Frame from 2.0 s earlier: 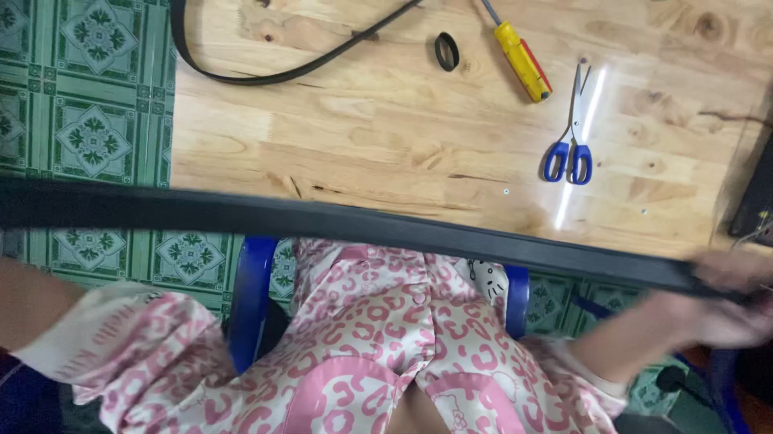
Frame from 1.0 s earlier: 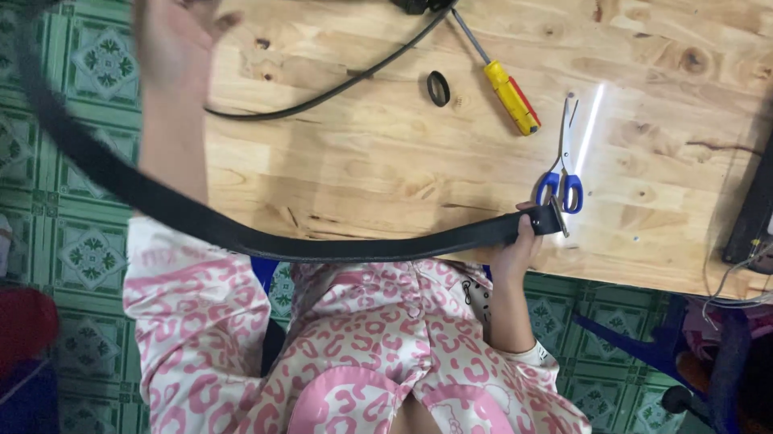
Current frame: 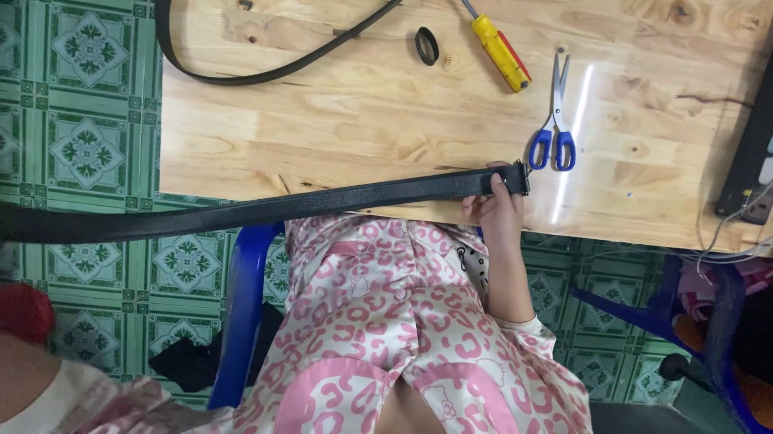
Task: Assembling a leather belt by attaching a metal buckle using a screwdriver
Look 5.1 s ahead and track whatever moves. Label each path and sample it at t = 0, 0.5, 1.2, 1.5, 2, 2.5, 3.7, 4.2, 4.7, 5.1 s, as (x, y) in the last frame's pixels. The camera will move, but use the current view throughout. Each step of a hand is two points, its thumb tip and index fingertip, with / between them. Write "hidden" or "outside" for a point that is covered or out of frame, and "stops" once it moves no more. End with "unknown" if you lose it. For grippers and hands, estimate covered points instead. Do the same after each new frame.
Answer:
black leather belt strap: (205, 218) (314, 224) (299, 232) (291, 245) (207, 222) (175, 173) (191, 188) (186, 76) (171, 71) (162, 68)
metal belt buckle: (524, 177) (522, 183) (527, 173) (538, 182) (530, 189) (521, 192) (440, 156) (382, 45) (258, 77) (167, 101)
left hand: (145, 175)/(130, 112) (337, 197)/(355, 189) (305, 205)/(303, 161) (266, 133)/(294, 125) (366, 183)/(353, 128) (273, 178)/(288, 169) (412, 173)/(414, 139) (356, 68)/(352, 12) unknown
right hand: (496, 177)/(488, 168) (497, 181)/(488, 188) (497, 177)/(477, 192) (498, 175)/(471, 184) (488, 179)/(491, 165) (472, 191)/(479, 174) (483, 249)/(471, 253) (522, 98)/(540, 53) (327, 209)/(301, 188) (353, 180)/(337, 159)

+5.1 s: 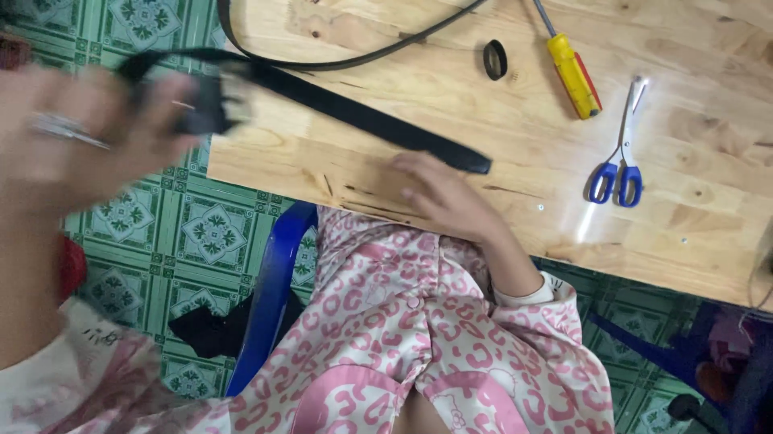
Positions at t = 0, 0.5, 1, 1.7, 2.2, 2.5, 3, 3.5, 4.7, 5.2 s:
black leather belt strap: (236, 63) (247, 160) (259, 170) (288, 159) (303, 159) (301, 159) (292, 163) (301, 161) stops
metal belt buckle: (236, 96) (490, 242) (510, 215) (515, 186) (536, 193) (535, 183) (526, 182) (525, 180) (525, 178) (529, 173)
yellow and red screwdriver: (569, 66) (569, 66) (569, 66) (569, 66) (569, 66) (569, 66) (569, 62) (728, 231) (569, 183) (543, 191)
left hand: (193, 150)/(182, 90) (456, 246)/(470, 224) (484, 227)/(496, 196) (481, 195)/(483, 168) (482, 194)/(490, 176) (478, 192)/(480, 173) (474, 190)/(482, 173) (483, 179)/(479, 172) (479, 187)/(477, 175) (479, 186)/(480, 175)
right hand: (405, 194)/(391, 170) (487, 194)/(484, 175) (516, 104)/(509, 111) (568, 101)/(596, 67) (508, 214)/(520, 160) (520, 204)/(525, 166) (579, 92)/(595, 73) (765, 220)/(740, 199) (588, 185)/(603, 169) (520, 181)/(554, 170)

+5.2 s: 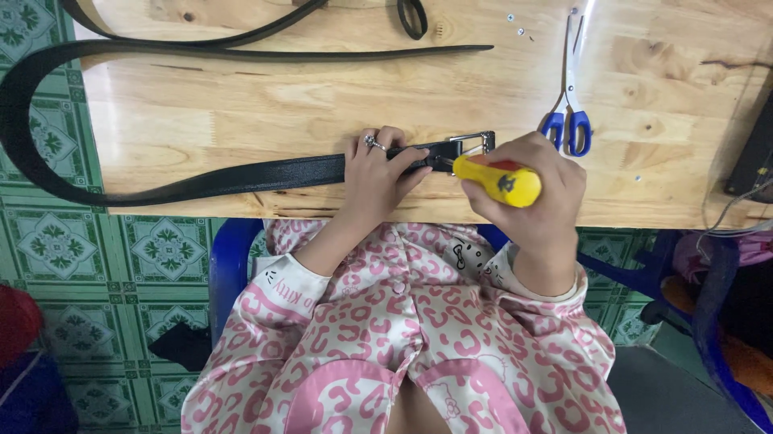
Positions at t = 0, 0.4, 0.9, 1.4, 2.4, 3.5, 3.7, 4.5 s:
metal belt buckle: (473, 146) (457, 145) (468, 154) stops
yellow and red screwdriver: (486, 176) (485, 173) (501, 161) (498, 154) (491, 161) (492, 154) (493, 160) (498, 172)
left hand: (424, 168)/(421, 157) (433, 175)/(435, 159) (431, 163)/(424, 137) (431, 167)/(434, 129) (444, 170)/(438, 118) (439, 163)/(445, 145) stops
right hand: (457, 174)/(492, 155) (456, 181)/(462, 154) (508, 164)/(526, 149) (505, 167)/(518, 132) (515, 162)/(511, 150) (513, 174)/(522, 142) (513, 159)/(519, 151) (510, 189)/(521, 158)

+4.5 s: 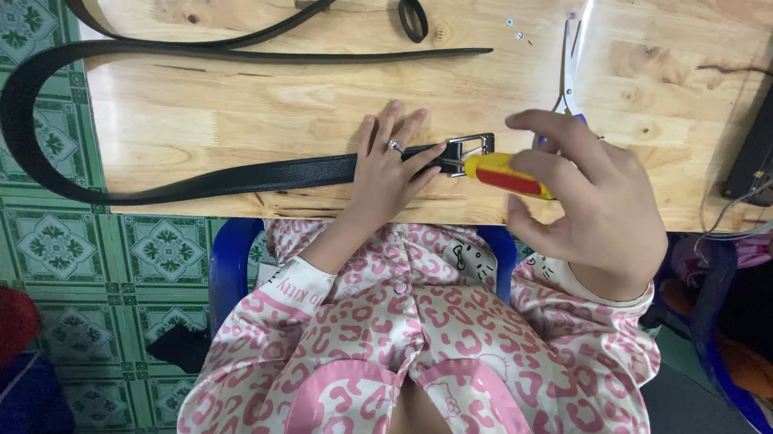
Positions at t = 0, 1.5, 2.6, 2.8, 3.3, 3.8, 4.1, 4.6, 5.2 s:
black leather belt strap: (217, 182) (220, 181) (253, 178) stops
yellow and red screwdriver: (495, 170) (517, 153) (574, 31) (580, 25) (574, 24) (576, 25) (577, 28) (621, 62) (582, 83)
small dark screw: hidden hidden (447, 158) (447, 159) (422, 114) (448, 56) (466, 14) stops
left hand: (440, 165)/(446, 145) (439, 164)/(447, 146) (450, 159)/(441, 154) (446, 157)/(442, 159) (422, 110)/(414, 110) (435, 2)/(422, 14) outside/(440, 18) (469, 181)/(457, 147) (449, 175)/(451, 144)
right hand: (507, 188)/(518, 157) (515, 155)/(558, 127) (631, 29)/(630, 32) (633, 29)/(626, 30) (629, 28)/(627, 28) (630, 28)/(627, 32) (630, 31)/(628, 36) (673, 33)/(656, 31) (642, 23)/(622, 23)

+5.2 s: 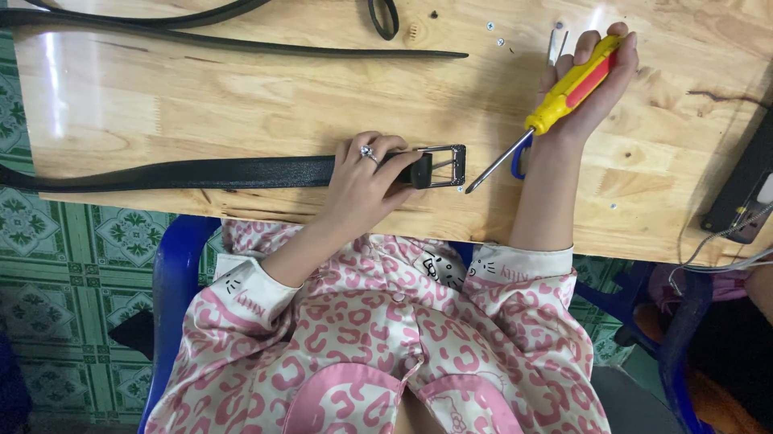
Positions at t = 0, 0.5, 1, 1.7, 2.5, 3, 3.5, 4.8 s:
metal belt buckle: (442, 166) (441, 166) (444, 164) (441, 164) (452, 166) (453, 166) (451, 153) (454, 149)
yellow and red screwdriver: (562, 99) (527, 106) (566, 82) (593, 64) (538, 24) (496, 35) (503, 44) (503, 44)
left hand: (413, 186)/(416, 153) (414, 177)/(406, 153) (422, 184)/(419, 151) (410, 188)/(403, 155) (427, 170)/(429, 152) (434, 183)/(428, 150) (430, 172)/(426, 160) (440, 173)/(431, 166)
right hand: (630, 38)/(609, 37) (611, 49)/(602, 47) (667, 55)/(648, 59) (684, 65)/(665, 62) (575, 27)/(599, 43) (492, 59)/(509, 41) (449, 163)/(470, 170) (459, 165)/(468, 185)

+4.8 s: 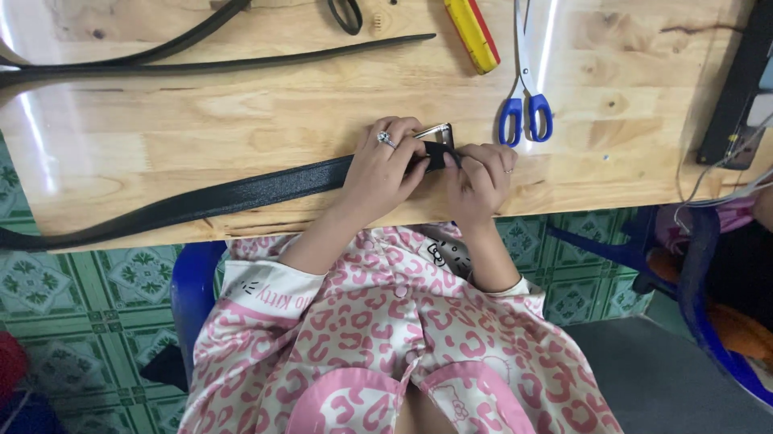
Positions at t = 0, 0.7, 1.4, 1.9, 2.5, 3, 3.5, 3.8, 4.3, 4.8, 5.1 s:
black leather belt strap: (199, 203) (184, 208) (182, 215) stops
metal belt buckle: (437, 134) (428, 134) (431, 158) (417, 174) (437, 163) (449, 138) (494, 110) (458, 102) (460, 108) stops
left hand: (427, 159)/(418, 154) (424, 162)/(411, 163) (425, 166)/(423, 170) (407, 164)/(410, 161) (423, 167)/(426, 163) (437, 129)/(439, 121) (394, 106)/(416, 102) (390, 120)/(413, 115) (411, 189)/(406, 154) (408, 186)/(406, 159) (408, 187)/(406, 163)
right hand: (444, 149)/(457, 166) (449, 141)/(455, 159) (484, 142)/(486, 153) (484, 139)/(489, 152) (463, 149)/(466, 151) (432, 158)/(464, 132) (504, 115)/(500, 95) (476, 122)/(463, 91) (436, 151)/(454, 145) (435, 142)/(457, 150) (444, 138)/(463, 145)

